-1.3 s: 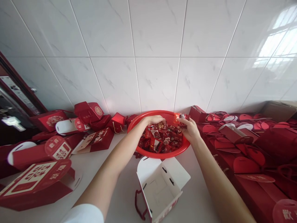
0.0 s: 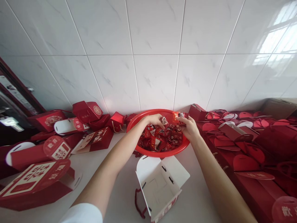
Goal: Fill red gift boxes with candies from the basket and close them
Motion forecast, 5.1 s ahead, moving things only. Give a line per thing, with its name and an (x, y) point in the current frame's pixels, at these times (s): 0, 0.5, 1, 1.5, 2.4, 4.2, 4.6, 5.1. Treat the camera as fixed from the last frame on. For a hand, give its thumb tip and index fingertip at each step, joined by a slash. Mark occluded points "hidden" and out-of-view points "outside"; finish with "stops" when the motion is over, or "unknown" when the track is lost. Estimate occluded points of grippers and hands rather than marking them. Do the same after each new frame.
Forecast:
red gift box with cord handles: (160, 186) (160, 186) (160, 186) (160, 186) (160, 186) (160, 192) (165, 194) (169, 200)
handful of wrapped candies: (181, 116) (180, 116) (180, 116) (180, 116) (168, 153) (156, 211) (156, 211) hidden
left hand: (165, 130)/(166, 125) (165, 151)/(170, 149) (168, 133)/(170, 131) (165, 124)/(168, 124) (160, 154)/(166, 145) (135, 193)/(146, 167) (144, 214)/(149, 176) (159, 193)/(162, 166)
right hand: (176, 118)/(181, 117) (175, 118)/(180, 116) (176, 117)/(180, 116) (175, 118)/(179, 116) (167, 157)/(164, 144) (173, 178)/(169, 167) (183, 196)/(191, 202) outside/(185, 185)

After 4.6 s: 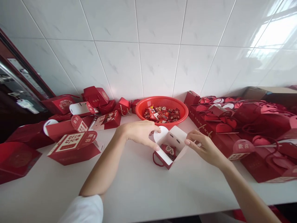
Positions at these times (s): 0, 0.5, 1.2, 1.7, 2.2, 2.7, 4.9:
red gift box with cord handles: (169, 149) (171, 153) (170, 154) (169, 148) (172, 147) (176, 142) (253, 117)
left hand: (160, 150)/(158, 137) (166, 144)/(167, 131) (177, 148)/(166, 148) (168, 144)/(171, 136) (169, 145)/(174, 137) (183, 123)/(183, 108) unknown
right hand: (183, 140)/(187, 147) (185, 153)/(184, 137) (175, 146)/(177, 135) (181, 140)/(186, 147) (174, 131)/(176, 134) (173, 127)/(178, 125) (243, 101)/(245, 104)

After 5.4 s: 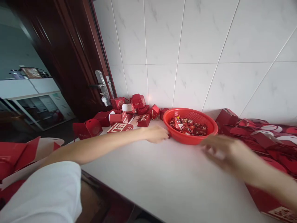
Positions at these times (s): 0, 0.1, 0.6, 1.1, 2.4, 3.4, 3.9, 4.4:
red gift box with gold characters: (120, 129) (120, 129) (157, 144) (183, 155) (187, 156) stops
left hand: (161, 139)/(163, 143) (145, 131)/(144, 129) (148, 131)/(150, 137) unknown
right hand: (203, 147)/(202, 151) (175, 187)/(178, 192) (170, 147)/(167, 146) (184, 156)/(179, 160) (209, 131)/(216, 138) (190, 124)/(191, 126) (190, 124)/(191, 122) unknown

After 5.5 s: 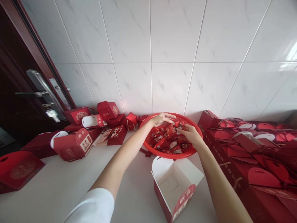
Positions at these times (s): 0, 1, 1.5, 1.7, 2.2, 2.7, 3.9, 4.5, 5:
handful of wrapped candies: (180, 128) (181, 128) (181, 128) (182, 128) (184, 127) (186, 126) stops
left hand: (173, 124)/(176, 119) (166, 128)/(166, 128) (167, 128)/(165, 128) (166, 127)/(164, 127) (173, 124)/(171, 124) (178, 127)/(176, 127) (165, 132)/(166, 133) (167, 124)/(171, 123) (174, 122)/(178, 119)
right hand: (175, 130)/(178, 129) (177, 128)/(181, 125) (177, 127)/(181, 127) (178, 126)/(182, 127) (180, 125)/(182, 125) (182, 123)/(184, 125) (183, 122)/(184, 124) stops

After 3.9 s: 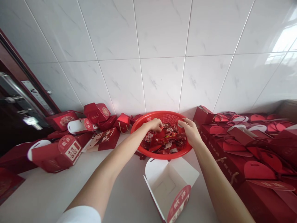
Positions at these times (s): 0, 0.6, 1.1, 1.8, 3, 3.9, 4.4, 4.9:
red gift box with gold characters: (170, 190) (170, 190) (170, 190) (170, 190) (170, 190) (170, 195) (171, 195) (173, 199)
handful of wrapped candies: (181, 124) (180, 124) (181, 123) (185, 122) (185, 122) (166, 213) stops
left hand: (160, 132)/(161, 132) (161, 123)/(166, 121) (168, 120)/(172, 117) (169, 134)/(169, 134) (175, 122)/(172, 122) (158, 174)/(158, 165) (154, 186)/(158, 165) (153, 200)/(148, 182)
right hand: (177, 120)/(178, 122) (177, 119)/(178, 121) (178, 119)/(179, 120) (183, 117)/(183, 118) (184, 115)/(184, 116) (170, 171)/(165, 174) (169, 175)/(156, 164) (183, 212)/outside

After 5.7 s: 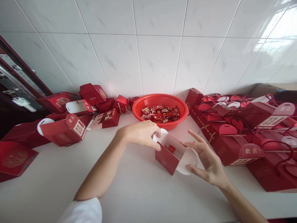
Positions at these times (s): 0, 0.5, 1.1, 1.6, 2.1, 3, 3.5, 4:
red gift box with gold characters: (173, 153) (173, 153) (173, 156) (181, 153) (182, 148) outside (290, 127) (290, 127)
left hand: (160, 149)/(158, 142) (165, 148)/(173, 131) (176, 151)/(174, 148) (177, 148)/(183, 144) (180, 141)/(181, 142) (177, 137)/(178, 128) (174, 139)/(176, 133) (174, 138)/(178, 133)
right hand: (187, 165)/(187, 145) (192, 170)/(184, 148) (180, 150)/(178, 142) (178, 157)/(183, 134) (179, 152)/(182, 140) (292, 121)/outside (285, 119)/outside (229, 140)/(231, 126)

